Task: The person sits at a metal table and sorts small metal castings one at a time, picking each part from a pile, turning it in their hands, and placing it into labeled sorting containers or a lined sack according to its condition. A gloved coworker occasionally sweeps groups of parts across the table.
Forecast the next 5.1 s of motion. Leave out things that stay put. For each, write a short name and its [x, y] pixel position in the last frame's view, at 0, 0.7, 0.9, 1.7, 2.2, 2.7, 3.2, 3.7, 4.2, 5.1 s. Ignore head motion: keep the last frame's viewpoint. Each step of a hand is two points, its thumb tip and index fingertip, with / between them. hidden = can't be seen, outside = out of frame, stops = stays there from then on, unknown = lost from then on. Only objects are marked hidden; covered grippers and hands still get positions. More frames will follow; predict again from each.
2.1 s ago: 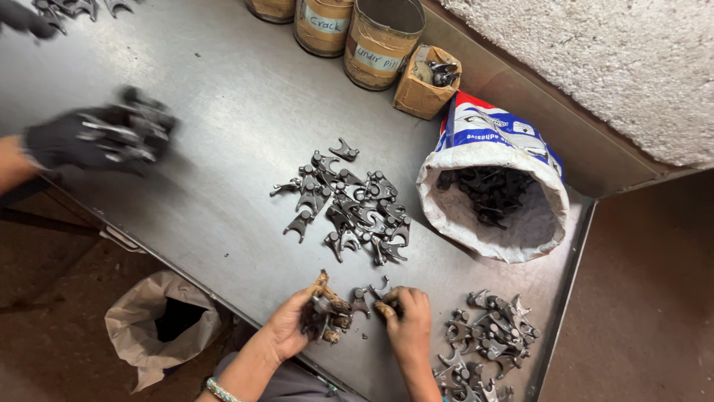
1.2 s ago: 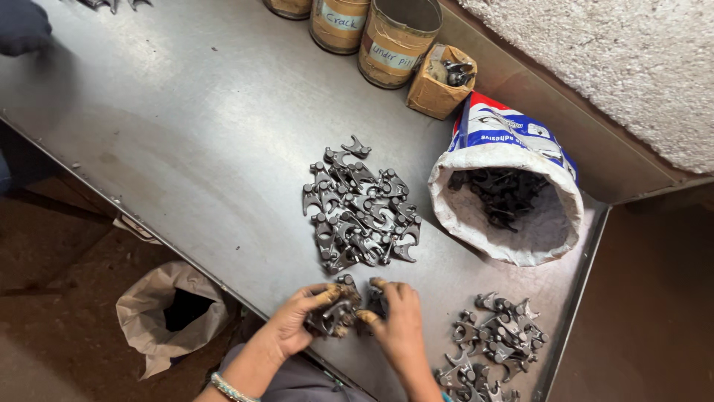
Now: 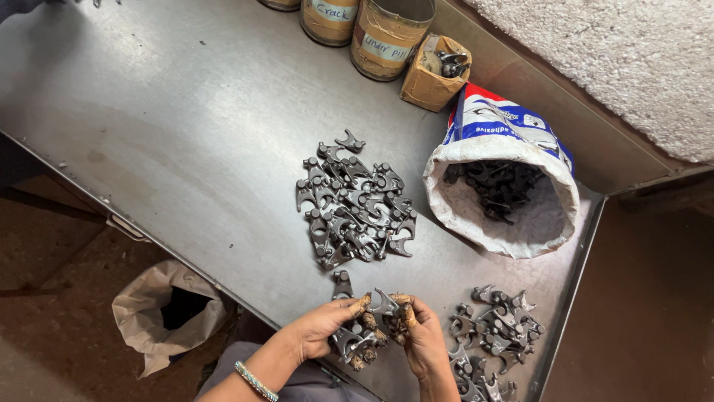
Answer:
handful of metal fork castings: [356, 338] [358, 336] [392, 302] hidden hidden hidden hidden hidden hidden hidden
forked metal casting: [385, 306] [393, 306] [441, 301] [368, 291] [304, 293] hidden hidden hidden hidden hidden
forked metal casting: [343, 285] [343, 285] [343, 285] [343, 285] [343, 285] [343, 285] [343, 285] [343, 285] [383, 303] [403, 307]
forked metal casting: hidden hidden hidden hidden hidden hidden [357, 317] [380, 317] [414, 313] hidden
left hand: [366, 301]/[377, 307] [363, 295]/[371, 306] [396, 259]/[403, 282] [354, 292]/[349, 294] [287, 297]/[288, 292] [143, 320]/[133, 319] [309, 276]/[299, 234] [333, 282]/[330, 246] [376, 300]/[367, 281] [352, 305]/[362, 285]
right hand: [404, 307]/[395, 300] [409, 310]/[403, 304] [456, 309]/[448, 300] [376, 301]/[377, 285] [317, 303]/[319, 275] [344, 286]/[343, 277] [363, 318]/[367, 300] [383, 330]/[394, 314] [430, 319]/[425, 313] [418, 305]/[417, 291]

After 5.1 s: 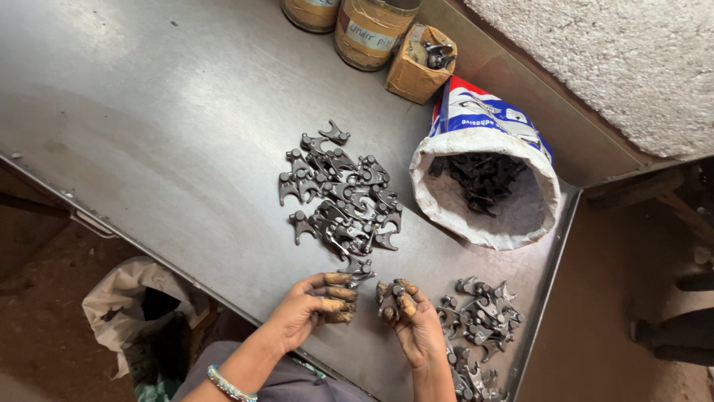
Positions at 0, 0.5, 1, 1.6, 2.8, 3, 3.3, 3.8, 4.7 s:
handful of metal fork castings: hidden [321, 301] [346, 320] [336, 302] hidden hidden hidden hidden hidden
forked metal casting: [359, 271] [359, 271] [366, 278] [376, 286] hidden hidden hidden hidden hidden
forked metal casting: hidden hidden hidden hidden [391, 239] [378, 244] [376, 294] [381, 308] [399, 302]
left hand: [337, 299]/[347, 279] [330, 282]/[339, 269] [366, 314]/[369, 288] [332, 275]/[350, 282] [351, 220]/[345, 181] [314, 249]/[309, 193] [332, 268]/[328, 233] [347, 285]/[344, 269] [353, 287]/[350, 268]
right hand: [403, 297]/[402, 284] [349, 304]/[360, 288] [415, 312]/[406, 300] [374, 296]/[377, 278] [392, 248]/[399, 228] [372, 258]/[381, 234] [373, 306]/[375, 283] [377, 322]/[389, 304] [415, 304]/[413, 301]

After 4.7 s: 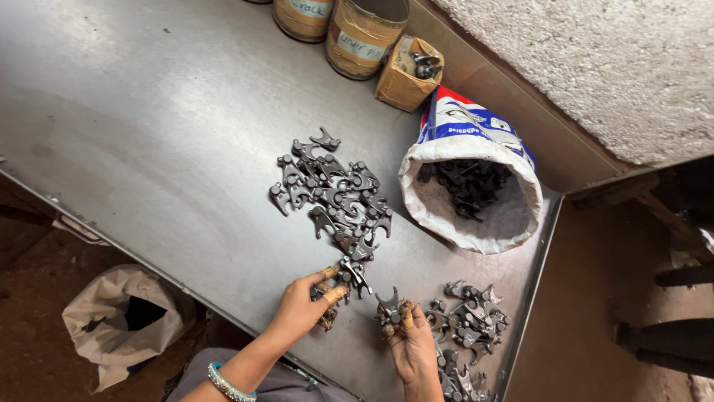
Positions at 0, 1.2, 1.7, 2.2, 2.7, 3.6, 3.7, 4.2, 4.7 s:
handful of metal fork castings: [326, 306] [335, 304] [338, 328] [335, 336] [332, 328] [180, 329] [127, 339] [100, 341] [274, 314]
forked metal casting: hidden [389, 294] [371, 305] [363, 307] [363, 305] hidden hidden hidden hidden
forked metal casting: hidden hidden hidden hidden hidden hidden hidden [350, 308] [374, 306]
left hand: [343, 292]/[340, 274] [335, 279]/[341, 267] [349, 302]/[349, 306] [345, 307]/[354, 309] [339, 294]/[348, 303] [199, 304]/[198, 309] [144, 314]/[140, 325] [111, 293]/[123, 309] [286, 282]/[295, 288]
right hand: [405, 309]/[402, 306] [380, 301]/[393, 287] [385, 309]/[385, 286] [376, 307]/[373, 309] [379, 306]/[376, 310] [362, 303]/[351, 285] [354, 297]/[350, 284] [349, 327]/[353, 301] [388, 311]/[382, 306]

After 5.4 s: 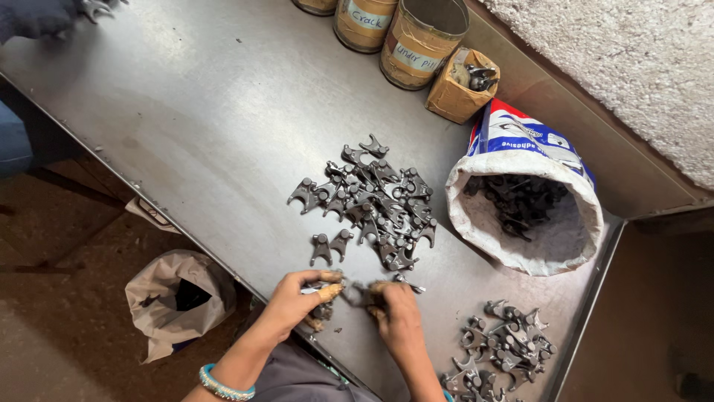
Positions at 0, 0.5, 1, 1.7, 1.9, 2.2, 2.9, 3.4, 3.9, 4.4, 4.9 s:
handful of metal fork castings: [319, 308] [349, 316] [346, 315] [323, 289] [343, 306] [347, 310] [330, 291] [347, 302] [492, 206] hidden hidden
forked metal casting: hidden hidden hidden [404, 292] [414, 298] [416, 302] hidden hidden hidden hidden hidden
forked metal casting: hidden [370, 271] [370, 271] [370, 271] [370, 271] [370, 271] [375, 289] [409, 305] hidden hidden hidden
forked metal casting: hidden hidden hidden hidden hidden hidden hidden hidden hidden [387, 283] [418, 309]
left hand: [335, 289]/[341, 282] [369, 302]/[371, 283] [343, 287]/[361, 289] [334, 274]/[337, 254] [354, 291]/[357, 271] [356, 293]/[363, 278] [320, 266]/[338, 268] [344, 278]/[360, 279] [497, 218]/[498, 196] [332, 255]/[333, 192] [364, 313]/[359, 248]
right hand: [376, 309]/[377, 289] [435, 319]/[427, 312] [388, 299]/[404, 277] [399, 303]/[414, 297] [430, 302]/[427, 299] [433, 306]/[423, 302] [368, 304]/[382, 294] [417, 315]/[415, 301] [510, 233]/[522, 222] [380, 291]/[394, 283] [426, 319]/[420, 308]

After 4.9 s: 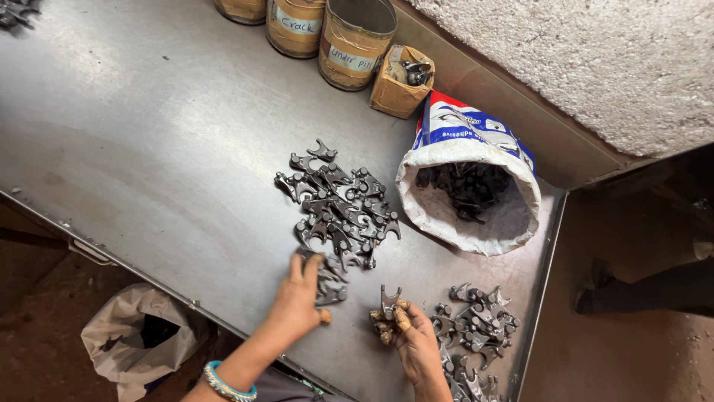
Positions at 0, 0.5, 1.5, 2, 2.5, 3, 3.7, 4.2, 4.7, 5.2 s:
handful of metal fork castings: hidden hidden [341, 318] [323, 308] [345, 320] [315, 306] [340, 335] [346, 333] [327, 321] [306, 302]
forked metal casting: hidden hidden hidden hidden hidden [366, 308] [379, 315] [378, 312] hidden hidden
forked metal casting: hidden hidden hidden hidden hidden hidden hidden hidden [358, 283] [359, 315]
left hand: [334, 318]/[321, 254] [325, 285]/[333, 290] [337, 294]/[351, 297] [317, 285]/[333, 290] [345, 302]/[354, 311] [303, 278]/[326, 280] [348, 306]/[355, 309] [349, 305]/[351, 305] [322, 290]/[341, 295] [310, 274]/[322, 265]
right hand: [397, 314]/[390, 304] [376, 271]/[381, 253] [391, 297]/[382, 295] [384, 330]/[395, 318] [412, 312]/[403, 305] [353, 322]/[372, 298] [392, 315]/[391, 294] [387, 309]/[385, 314] [364, 295]/[366, 276] [360, 329]/[374, 318]

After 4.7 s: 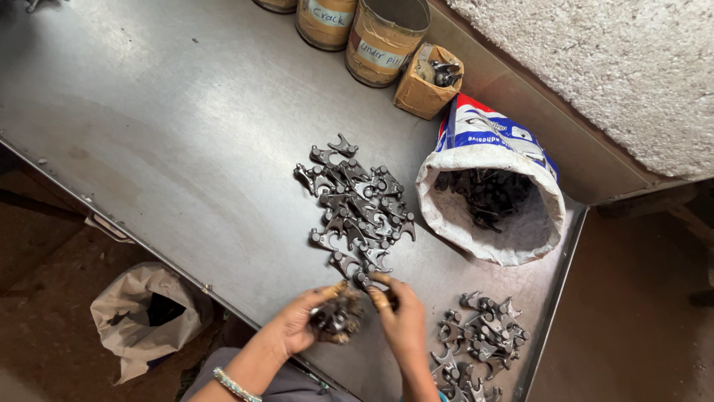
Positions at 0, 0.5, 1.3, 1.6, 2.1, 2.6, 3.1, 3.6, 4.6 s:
handful of metal fork castings: [335, 317] [316, 296] [340, 316] [333, 305] [327, 305] [428, 246] hidden hidden hidden
forked metal casting: [368, 281] [367, 314] [365, 303] hidden hidden hidden hidden hidden hidden
forked metal casting: hidden hidden hidden [373, 288] [381, 308] [454, 270] hidden hidden hidden
forked metal casting: hidden hidden hidden hidden hidden hidden [378, 274] [360, 316] hidden
left hand: [332, 285]/[350, 292] [322, 269]/[333, 261] [336, 284]/[360, 290] [323, 279]/[345, 280] [317, 276]/[341, 280] [422, 207]/[437, 217] [355, 240]/[360, 222] [325, 266]/[339, 200] [341, 285]/[359, 293]
right hand: [373, 294]/[376, 276] [366, 327]/[381, 318] [379, 282]/[375, 277] [368, 299]/[376, 285] [376, 318]/[391, 308] [469, 261]/[461, 257] [362, 278]/[372, 258] [356, 318]/[376, 311] [388, 303]/[389, 288]

